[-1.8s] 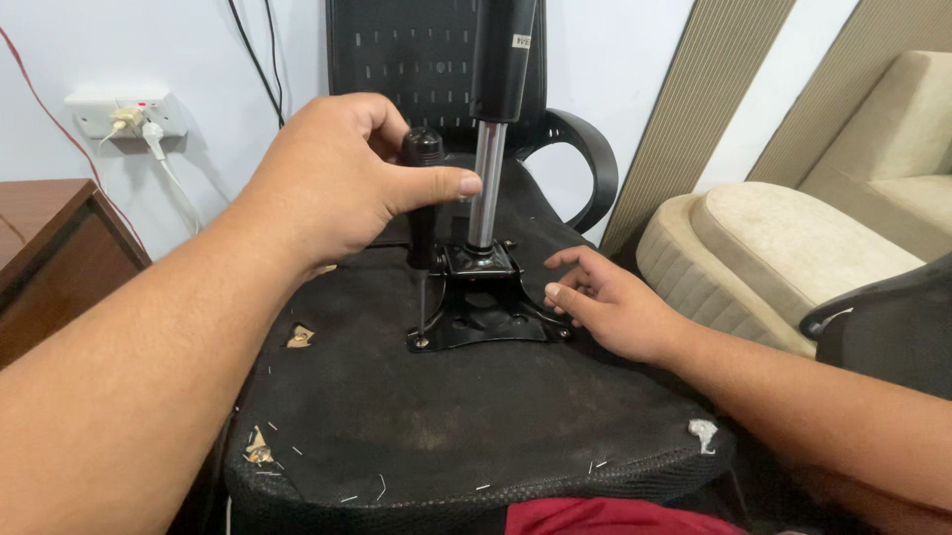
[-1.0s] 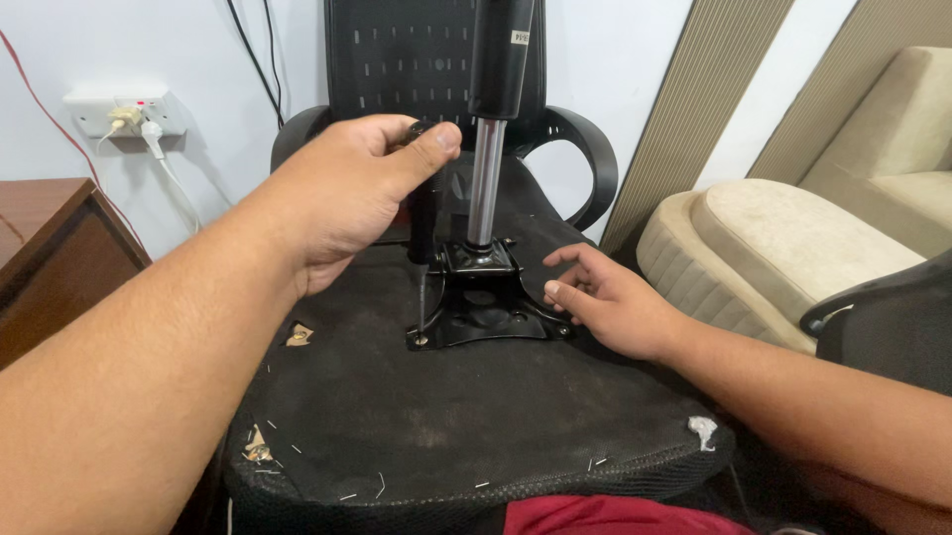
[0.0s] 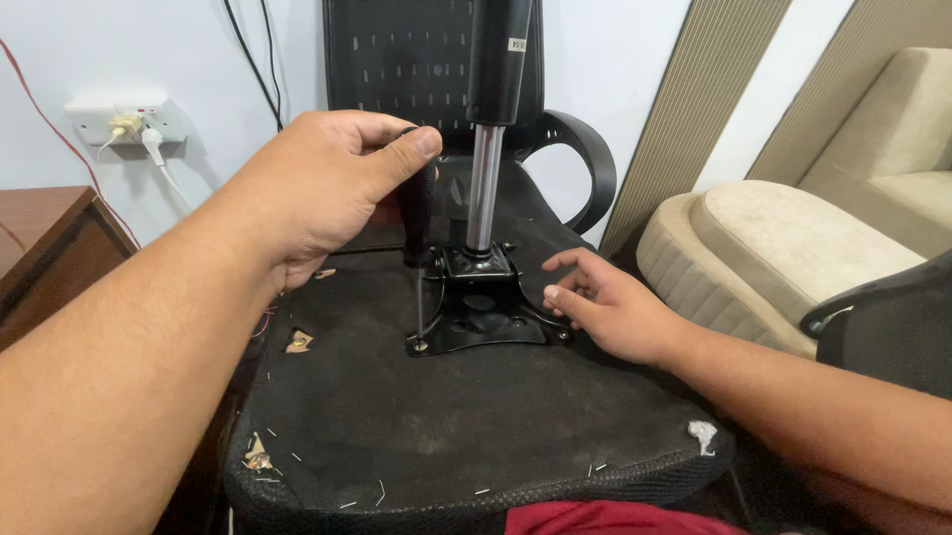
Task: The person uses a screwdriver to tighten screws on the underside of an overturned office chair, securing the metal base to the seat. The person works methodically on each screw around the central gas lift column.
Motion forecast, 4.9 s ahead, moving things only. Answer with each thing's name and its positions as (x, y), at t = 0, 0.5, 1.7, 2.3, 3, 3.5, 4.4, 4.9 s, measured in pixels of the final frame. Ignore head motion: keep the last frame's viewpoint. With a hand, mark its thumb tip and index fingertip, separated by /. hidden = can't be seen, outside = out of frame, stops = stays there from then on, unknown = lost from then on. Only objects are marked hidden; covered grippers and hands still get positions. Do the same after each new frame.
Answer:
black-handled screwdriver: (416, 232) (400, 246) (420, 255) (397, 238) (422, 244) (407, 239) stops
left hand: (440, 134)/(448, 148) (411, 146)/(423, 131) (477, 134)/(481, 145) (432, 171)/(376, 184) (451, 138)/(457, 101) (438, 183)/(376, 167) (466, 174)/(465, 178) (464, 137)/(476, 129)

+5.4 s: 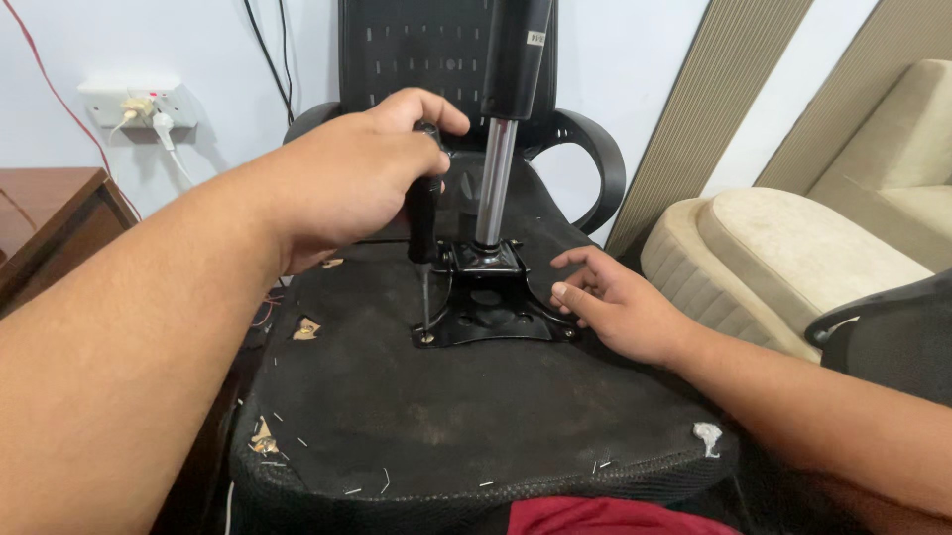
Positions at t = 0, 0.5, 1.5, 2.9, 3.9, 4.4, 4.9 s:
black-handled screwdriver: (422, 226) (425, 246) (411, 239) (415, 221) (428, 226) (425, 244) (413, 228)
left hand: (456, 151)/(483, 131) (471, 137)/(469, 119) (471, 140)/(454, 141) (429, 111)/(454, 117) (455, 163)/(460, 156) (483, 153)/(473, 157) (446, 175)/(397, 171)

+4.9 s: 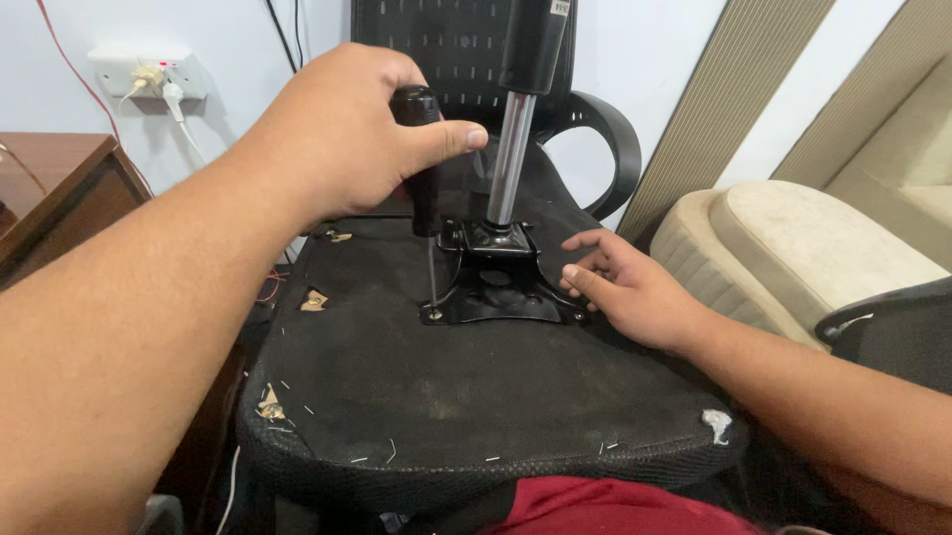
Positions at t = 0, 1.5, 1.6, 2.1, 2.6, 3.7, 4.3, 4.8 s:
black-handled screwdriver: (425, 201) (430, 201) (431, 201) (428, 193) (435, 203) (446, 223) (481, 211) (490, 211)
left hand: (462, 147)/(411, 141) (488, 100)/(482, 95) (480, 105)/(470, 94) (474, 142)/(454, 116) (494, 100)/(498, 100) (492, 140)/(467, 136) (528, 116)/(537, 123) (470, 259)/(487, 245)
right hand: (569, 273)/(565, 252) (568, 274)/(561, 251) (566, 272)/(562, 250) (567, 272)/(562, 249) (566, 272)/(561, 249) (567, 274)/(562, 251) (513, 286)/(510, 224) (497, 206)/(499, 119)

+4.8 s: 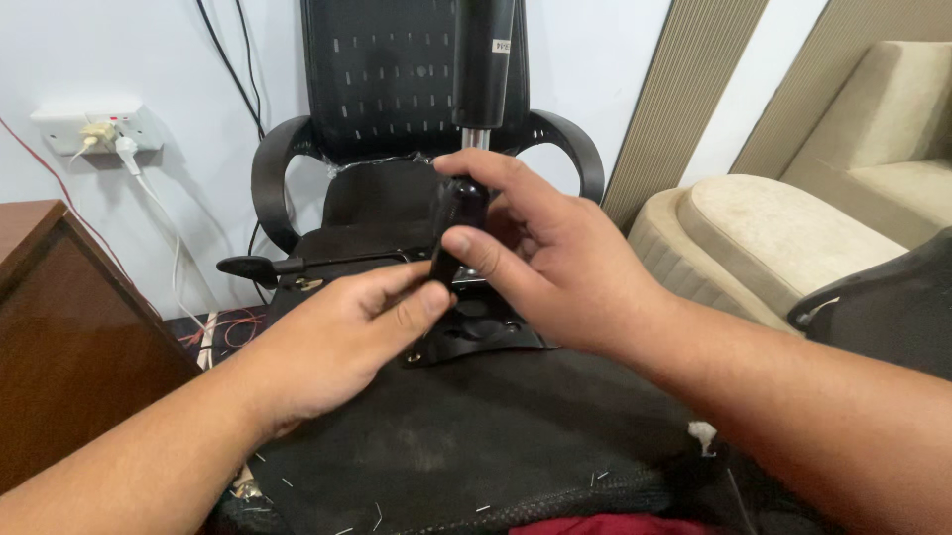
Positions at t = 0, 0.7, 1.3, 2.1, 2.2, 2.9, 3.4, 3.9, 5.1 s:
black-handled screwdriver: (449, 250) (429, 262) (425, 253) (417, 255) (421, 247) (421, 255) (431, 247) (420, 252) (416, 250)
left hand: (435, 298)/(454, 278) (425, 352)/(429, 339) (422, 351)/(424, 340) stops
right hand: (453, 248)/(447, 164) (397, 217)/(383, 167) (385, 206)/(408, 185) (404, 211)/(399, 173) (368, 199)/(399, 168) (421, 219)/(404, 170) (430, 212)/(424, 176) (412, 219)/(407, 175) (391, 203)/(401, 172)

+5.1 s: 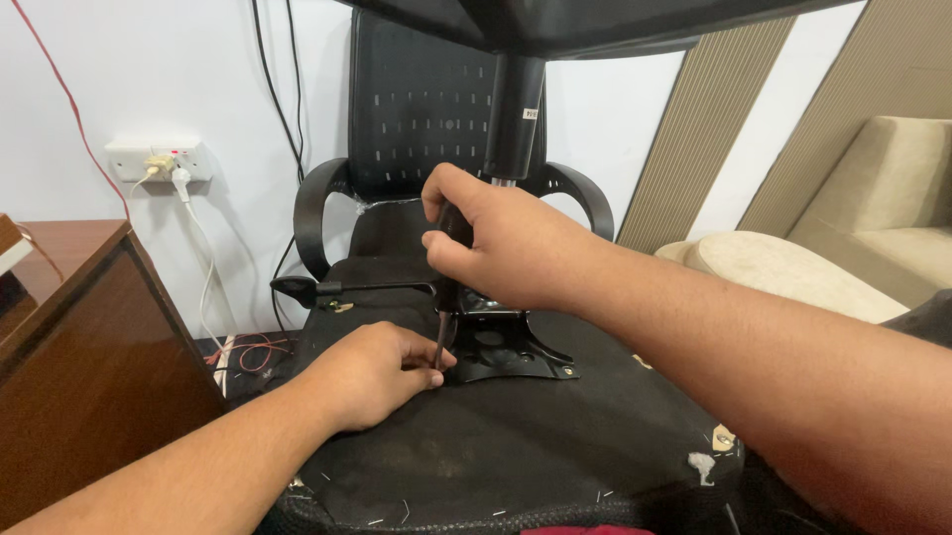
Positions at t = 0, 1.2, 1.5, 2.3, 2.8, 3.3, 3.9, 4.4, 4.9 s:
right hand: (434, 248)/(442, 220) (432, 255)/(431, 217) (412, 242)/(433, 218) (445, 250)/(440, 219) (406, 240)/(425, 214) (431, 244)/(448, 219) (450, 260)/(445, 223) (449, 245)/(444, 208) (448, 245)/(438, 213)

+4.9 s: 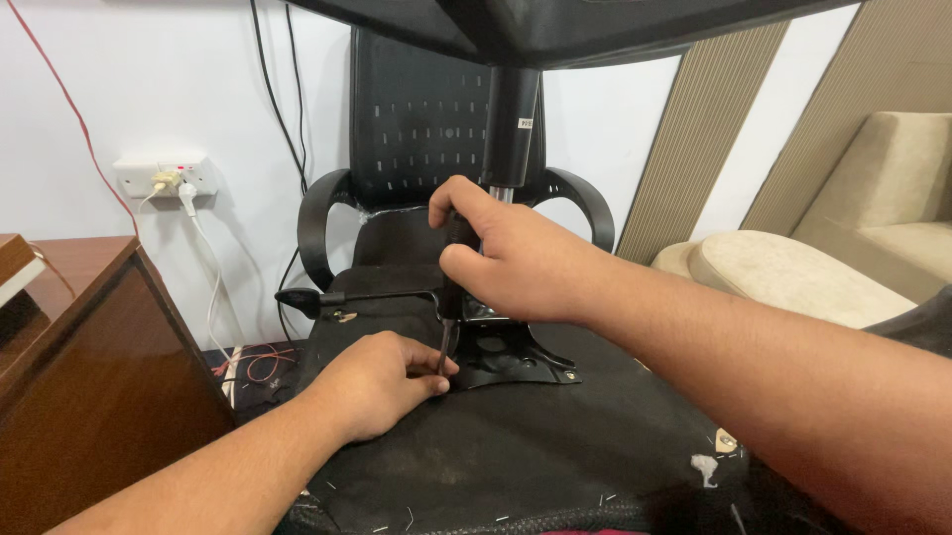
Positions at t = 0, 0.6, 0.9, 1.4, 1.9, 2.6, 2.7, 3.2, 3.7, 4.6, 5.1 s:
black-handled screwdriver: (452, 294) (454, 295) (454, 298) (449, 297) (446, 298) (442, 297) (443, 296) (447, 298) (451, 299) (556, 289) (561, 313)
left hand: (449, 384)/(449, 376) (449, 386)/(449, 377) (449, 386)/(449, 378) (447, 385)/(449, 375) (445, 383)/(449, 377) (446, 381)/(451, 375) (446, 381)/(451, 373) (447, 384)/(451, 376) (447, 386)/(452, 377) (448, 390)/(476, 321) (446, 392)/(477, 336)
right hand: (451, 258)/(440, 226) (440, 257)/(451, 229) (438, 261)/(450, 229) (416, 255)/(435, 225) (414, 260)/(430, 233) (425, 264)/(421, 230) (431, 259)/(423, 230) (424, 257)/(433, 230) (416, 262)/(442, 234) (582, 241)/(578, 235) (586, 270)/(583, 265)

